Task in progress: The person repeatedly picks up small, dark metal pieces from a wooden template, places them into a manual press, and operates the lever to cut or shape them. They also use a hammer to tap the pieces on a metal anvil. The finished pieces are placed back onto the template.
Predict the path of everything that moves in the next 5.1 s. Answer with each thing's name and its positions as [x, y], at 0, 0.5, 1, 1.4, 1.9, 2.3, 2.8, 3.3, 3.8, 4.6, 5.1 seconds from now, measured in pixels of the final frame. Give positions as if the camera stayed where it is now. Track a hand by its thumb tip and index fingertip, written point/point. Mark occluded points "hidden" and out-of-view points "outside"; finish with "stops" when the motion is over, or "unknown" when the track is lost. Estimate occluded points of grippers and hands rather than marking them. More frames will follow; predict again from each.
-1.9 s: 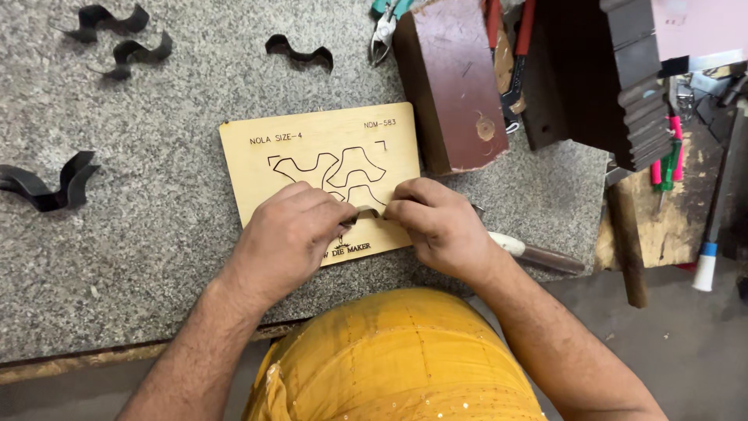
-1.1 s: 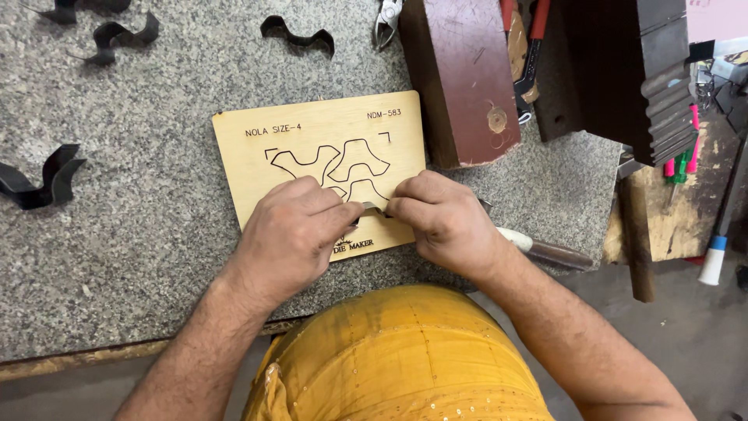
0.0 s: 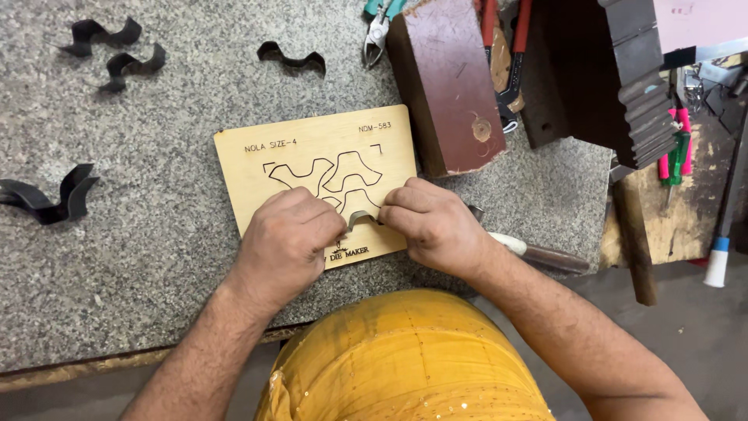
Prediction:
wavy dark steel strip: [362, 216] [371, 225] [452, 261] [591, 254] [636, 155] [646, 143] [645, 137] [641, 138] [638, 137] [417, 209] [367, 223]
large wooden-handled cross-peen hammer: [631, 230] [631, 230] [631, 230] [631, 230] [618, 203] [712, 230] [727, 249] [717, 253] [699, 244] [640, 204] [629, 230]
left hand: [332, 228]/[336, 230] [349, 241]/[342, 233] [426, 281]/[417, 267] [550, 263]/[581, 235] [629, 183]/[633, 148] [645, 164]/[643, 136] [651, 160]/[640, 131] [647, 162]/[639, 133] [647, 159]/[634, 131] [414, 226]/[410, 202] [350, 251]/[347, 216]
right hand: [407, 230]/[381, 215] [412, 230]/[397, 225] [489, 275]/[482, 267] [627, 276]/[640, 248] [622, 248]/[646, 234] [702, 293]/[698, 262] [717, 310]/outside [714, 308]/outside [699, 302]/[745, 254] [644, 257]/[672, 231] [488, 277]/[495, 256]

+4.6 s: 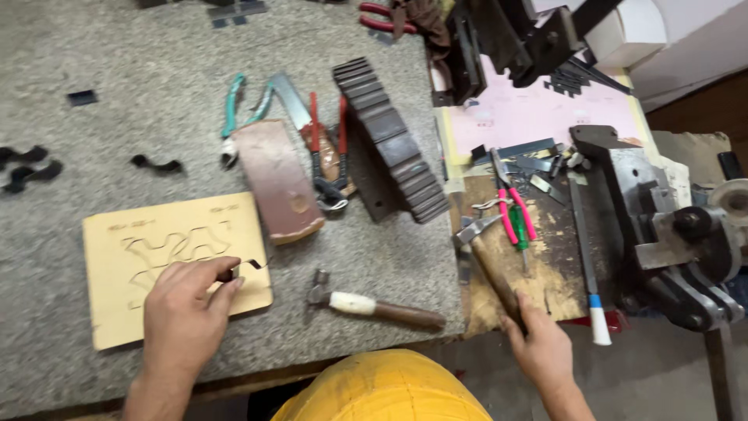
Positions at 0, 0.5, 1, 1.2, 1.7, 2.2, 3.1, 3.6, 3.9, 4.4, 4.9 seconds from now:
wavy dark steel strip: [240, 268] [203, 282] [192, 282] [196, 281] [200, 278] [203, 278] [204, 276] [204, 276] [196, 277] [294, 310] [552, 273]
large wooden-handled cross-peen hammer: [492, 271] [501, 302] stops
left hand: [238, 282]/[232, 261] [189, 308]/[185, 276] [176, 294]/[182, 277] [175, 295]/[182, 276] [186, 292]/[189, 275] [192, 291]/[192, 278] [175, 285]/[175, 284] [173, 291]/[171, 288] [172, 292]/[167, 280] [258, 318]/[272, 282] [542, 294]/[525, 252]
right hand: [506, 320]/[520, 292] [305, 325]/[306, 304] [223, 287]/[208, 276] [237, 287]/[214, 275] [234, 284]/[212, 273] [236, 287]/[212, 273] [239, 287]/[220, 274] [238, 288]/[218, 274] [234, 283]/[216, 275] [321, 307]/[314, 303] [605, 299]/[629, 289]

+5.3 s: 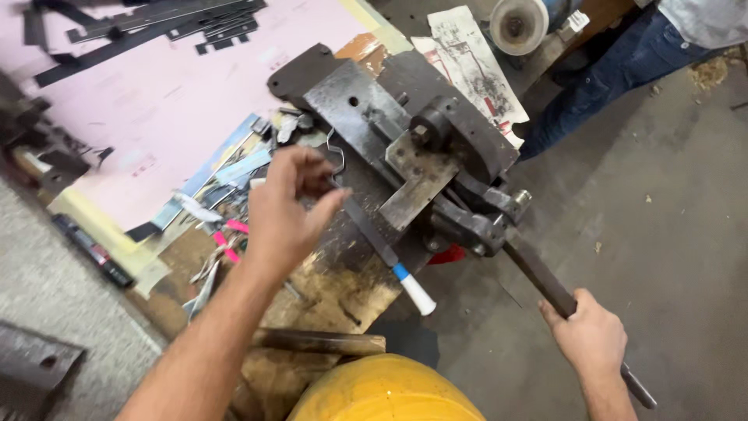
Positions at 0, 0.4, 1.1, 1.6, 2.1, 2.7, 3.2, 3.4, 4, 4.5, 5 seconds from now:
wavy dark steel strip: [334, 158] [357, 121] [358, 124] [351, 123] [363, 111] outside outside outside outside outside outside
long steel press lever: [567, 306] [590, 320] [589, 312] [578, 304] [563, 309] [499, 402] hidden hidden hidden hidden hidden
left hand: [342, 196]/[315, 163] [362, 145]/[345, 116] [352, 147]/[343, 118] [358, 149]/[341, 119] [372, 140]/[349, 107] outside outside outside outside outside outside
right hand: [538, 308]/[566, 301] [568, 322]/[602, 330] [576, 314]/[580, 315] [566, 311]/[572, 309] [537, 311]/[548, 288] outside outside outside outside outside outside

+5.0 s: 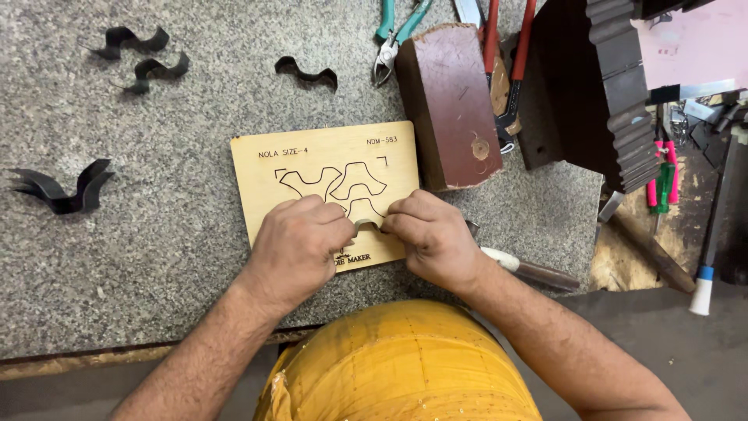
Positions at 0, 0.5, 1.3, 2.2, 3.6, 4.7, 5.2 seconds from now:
wavy dark steel strip: [367, 225] [362, 223] [191, 61] stops
wavy dark steel strip: [306, 75] [306, 75] [306, 75] [306, 75] [352, 212] hidden hidden
wavy dark steel strip: [131, 41] [131, 41] [155, 44] hidden [161, 13] stops
wavy dark steel strip: [154, 70] [154, 70] [171, 70] hidden [140, 47] stops
left hand: [335, 240]/[342, 242] [329, 230]/[338, 235] [203, 109]/[120, 6] [206, 78]/outside [355, 247]/[341, 197] unknown
right hand: [400, 231]/[383, 224] [398, 236]/[391, 212] [392, 239]/[393, 223] [394, 234]/[396, 223] [411, 250]/[415, 224] [598, 165]/[614, 155] [595, 172]/[613, 161]

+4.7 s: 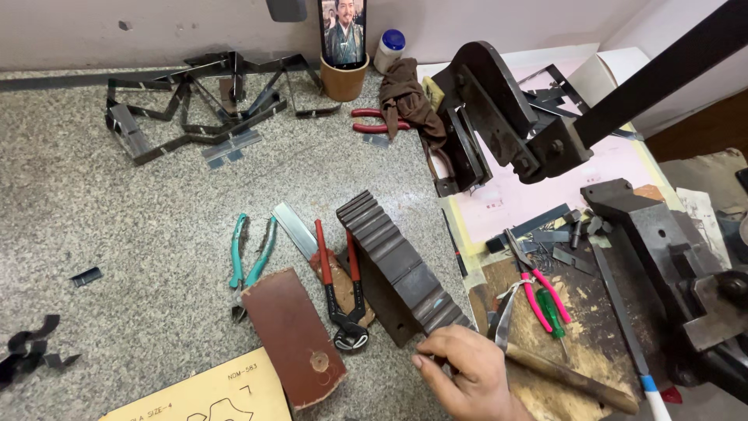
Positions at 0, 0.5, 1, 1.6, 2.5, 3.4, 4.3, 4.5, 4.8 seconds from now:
right hand: [418, 359]/[425, 349] [419, 367]/[426, 355] [416, 366]/[422, 354] [426, 360]/[431, 353] [422, 363]/[431, 355] [384, 334]/[393, 323] outside outside outside

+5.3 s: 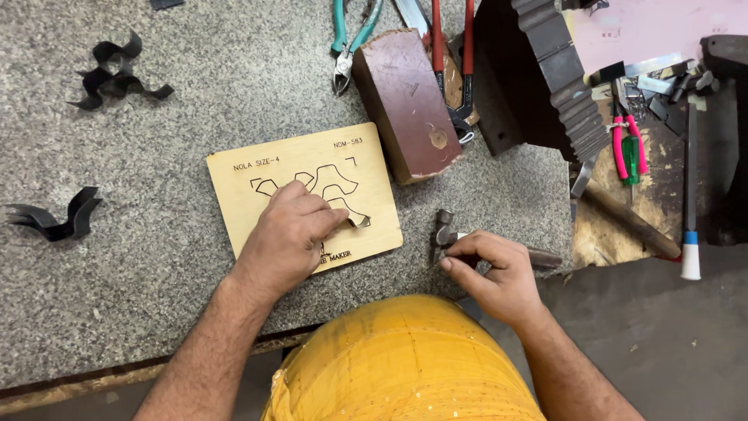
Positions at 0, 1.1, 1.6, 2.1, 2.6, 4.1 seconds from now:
wavy dark steel strip: [353, 216] [421, 163] [518, 76] [510, 82] [514, 81] [510, 73]
small hammer with white-taped handle: [503, 251] [503, 251] [563, 270] [698, 201] [661, 130] [644, 137]
left hand: [320, 233]/[345, 216] [409, 179]/[408, 169] [510, 79]/[505, 82] [498, 85]/[496, 87] [503, 85]/[502, 86] [499, 80]/[498, 83]
right hand: [446, 263]/[451, 256] [575, 230]/[591, 213] [552, 286]/[557, 256] [649, 232]/[649, 197] [629, 173]/[648, 123] [613, 187]/[630, 141]

